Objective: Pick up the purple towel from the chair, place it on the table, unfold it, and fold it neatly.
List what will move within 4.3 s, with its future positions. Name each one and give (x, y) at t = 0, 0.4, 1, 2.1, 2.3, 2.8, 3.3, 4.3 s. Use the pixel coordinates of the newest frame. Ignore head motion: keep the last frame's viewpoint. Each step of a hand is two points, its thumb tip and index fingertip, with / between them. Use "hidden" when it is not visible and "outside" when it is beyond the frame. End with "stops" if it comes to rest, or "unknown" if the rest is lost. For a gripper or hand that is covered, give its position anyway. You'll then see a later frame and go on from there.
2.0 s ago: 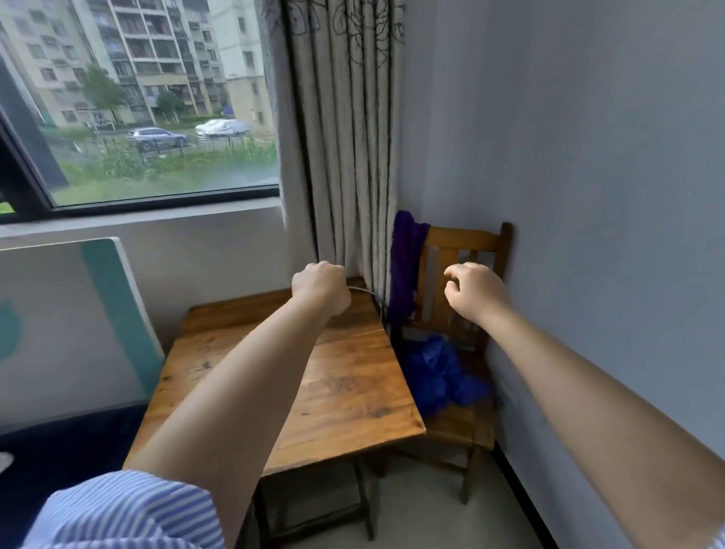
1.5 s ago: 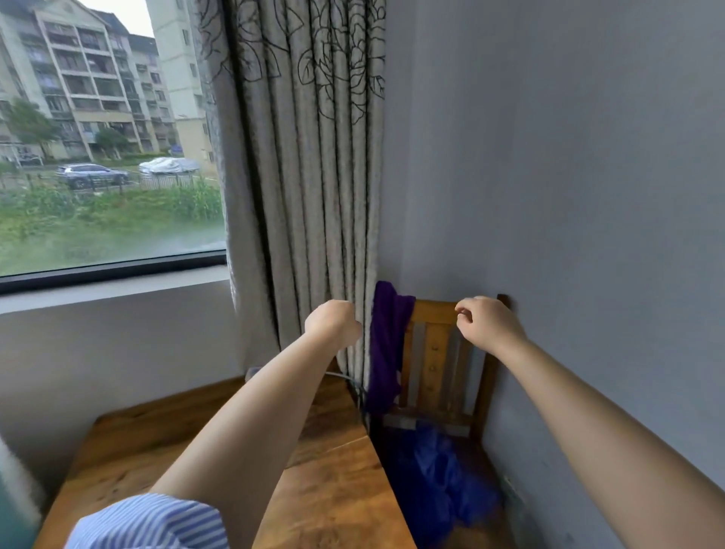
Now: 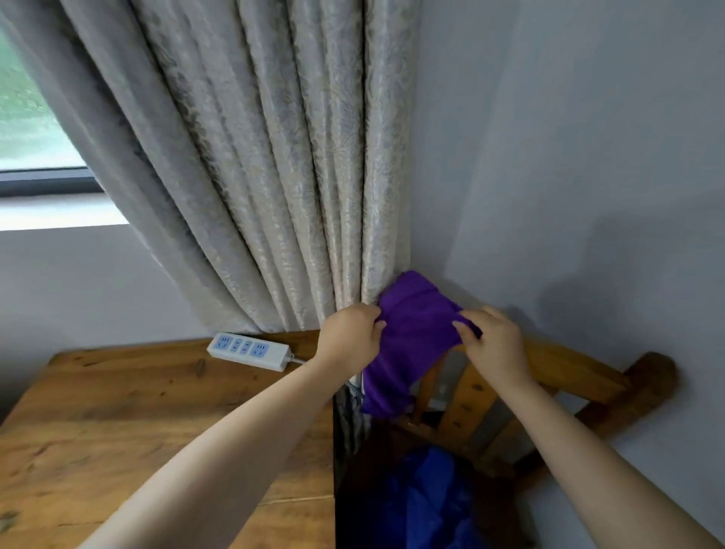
purple towel: (408, 337) (309, 493) outside outside outside outside outside outside
left hand: (380, 311)/(372, 319) (250, 397)/(245, 400) outside outside outside outside outside outside
right hand: (457, 325)/(455, 319) (390, 400)/(392, 381) outside outside outside outside outside outside

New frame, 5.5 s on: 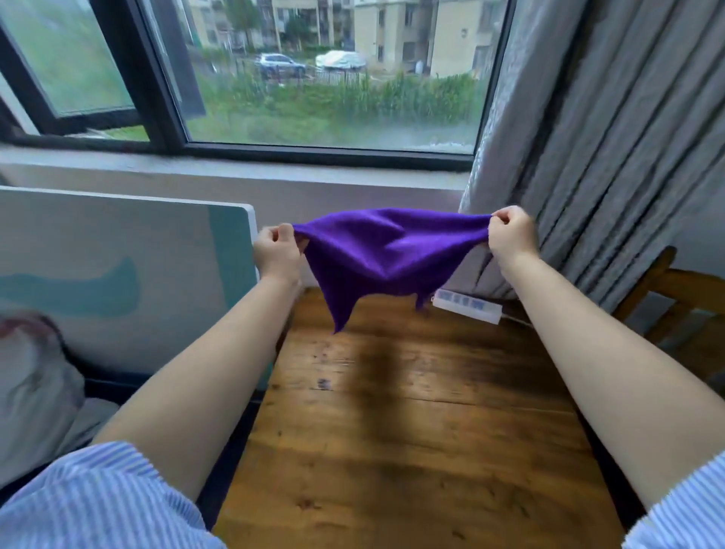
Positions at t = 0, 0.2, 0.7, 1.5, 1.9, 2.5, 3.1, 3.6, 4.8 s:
purple towel: (387, 251) (385, 327) (385, 444) (388, 485) (388, 470) (375, 467) (372, 464) (372, 454) (378, 460)
left hand: (283, 226)/(287, 229) (279, 313)/(282, 328) (292, 508)/(291, 503) (321, 452)/(316, 456) (331, 393)/(328, 392) (292, 430)/(289, 421) (314, 382)/(306, 390) (304, 399)/(302, 403) (291, 384)/(291, 388)
right hand: (500, 218)/(490, 218) (492, 315)/(485, 325) (481, 497)/(477, 490) (452, 435)/(447, 437) (437, 392)/(436, 376) (385, 414)/(378, 419) (399, 387)/(394, 389) (429, 421)/(418, 403) (436, 374)/(437, 377)

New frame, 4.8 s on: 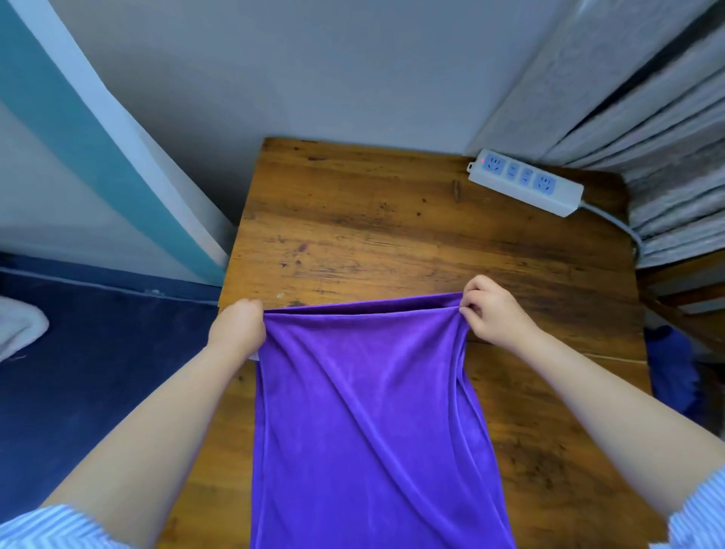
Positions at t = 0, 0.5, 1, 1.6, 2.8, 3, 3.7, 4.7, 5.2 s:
purple towel: (372, 428) (371, 441) (372, 431) (368, 436) (452, 307) (471, 369) (434, 225) (407, 388) (405, 389)
left hand: (249, 315)/(252, 315) (232, 336)/(241, 337) (244, 350)/(247, 351) (217, 353)/(223, 348) (7, 295)/(59, 246) outside (97, 215)/(118, 180) (276, 514)/(286, 498) (376, 418)/(371, 383)
right hand: (465, 309)/(467, 314) (459, 332)/(459, 332) (432, 320)/(422, 313) (452, 298)/(450, 302) outside outside outside outside/(520, 530) (438, 453)/(430, 416)

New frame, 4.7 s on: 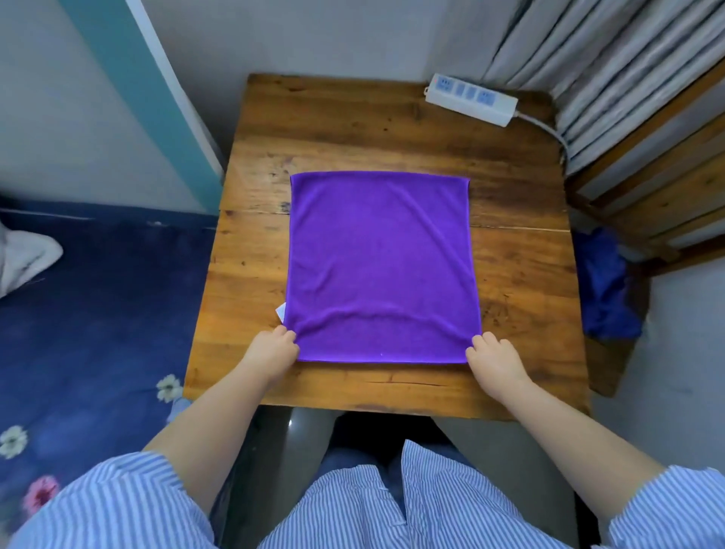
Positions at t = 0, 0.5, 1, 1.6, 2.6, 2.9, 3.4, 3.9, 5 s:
purple towel: (383, 267) (382, 273) (382, 273) (382, 261) (380, 256) (380, 256) (380, 256) (382, 256) (387, 334)
left hand: (281, 352)/(288, 348) (357, 279)/(352, 259) (342, 256)/(327, 241) (285, 168)/(282, 180) (314, 237)/(298, 215) (327, 307)/(314, 278) (334, 352)/(319, 325) (292, 350)/(306, 345) (314, 299)/(315, 291)
right hand: (481, 358)/(474, 352) (407, 301)/(401, 277) (427, 241)/(427, 214) (470, 172)/(472, 169) (449, 239)/(459, 216) (442, 301)/(456, 276) (435, 345)/(443, 315) (472, 370)/(458, 346) (480, 332)/(471, 331)

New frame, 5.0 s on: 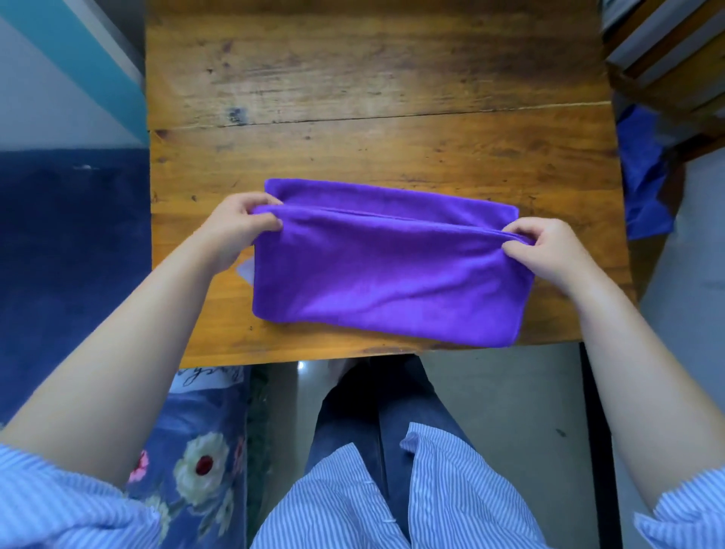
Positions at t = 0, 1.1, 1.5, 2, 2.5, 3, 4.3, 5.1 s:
purple towel: (389, 263) (388, 250) (388, 250) (388, 250) (388, 250) (416, 263) (514, 212) (500, 222)
left hand: (288, 228)/(287, 217) (301, 206)/(289, 184) (348, 269)/(330, 232) (323, 255)/(302, 221) (475, 231)/(481, 191) (499, 187)/(492, 178) (432, 233)/(436, 228) (504, 262)/(497, 209)
right hand: (505, 245)/(494, 245) (466, 232)/(476, 205) (386, 289)/(393, 254) (494, 295)/(521, 268) (484, 307)/(517, 289) (528, 266)/(526, 262) (566, 292)/(558, 281) (598, 208)/(584, 184)

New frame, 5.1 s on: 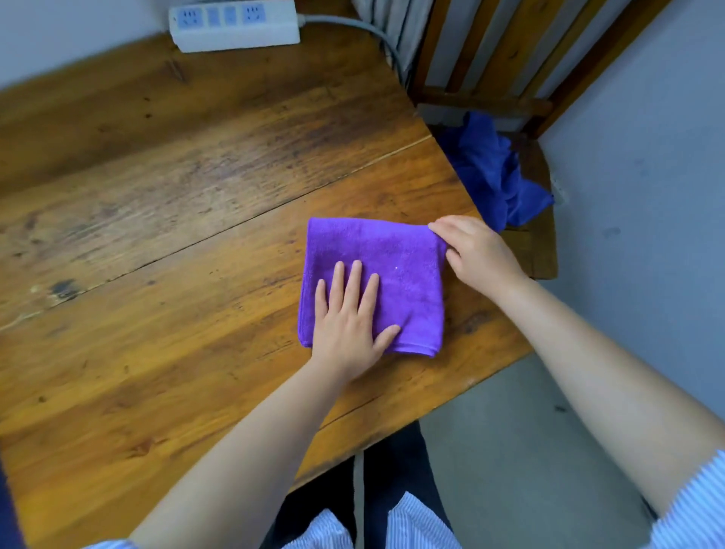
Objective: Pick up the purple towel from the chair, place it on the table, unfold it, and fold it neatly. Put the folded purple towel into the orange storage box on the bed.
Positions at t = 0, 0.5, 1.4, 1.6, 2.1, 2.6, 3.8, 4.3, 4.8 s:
purple towel: (375, 285) (375, 285) (372, 299) (334, 281) outside hidden hidden outside outside
left hand: (396, 324)/(370, 273) (399, 311)/(367, 272) (321, 251)/(318, 233) (262, 278)/(254, 257) unknown
right hand: (456, 241)/(435, 222) (474, 241)/(454, 223) (412, 253)/(413, 246) (373, 233)/(357, 219) unknown

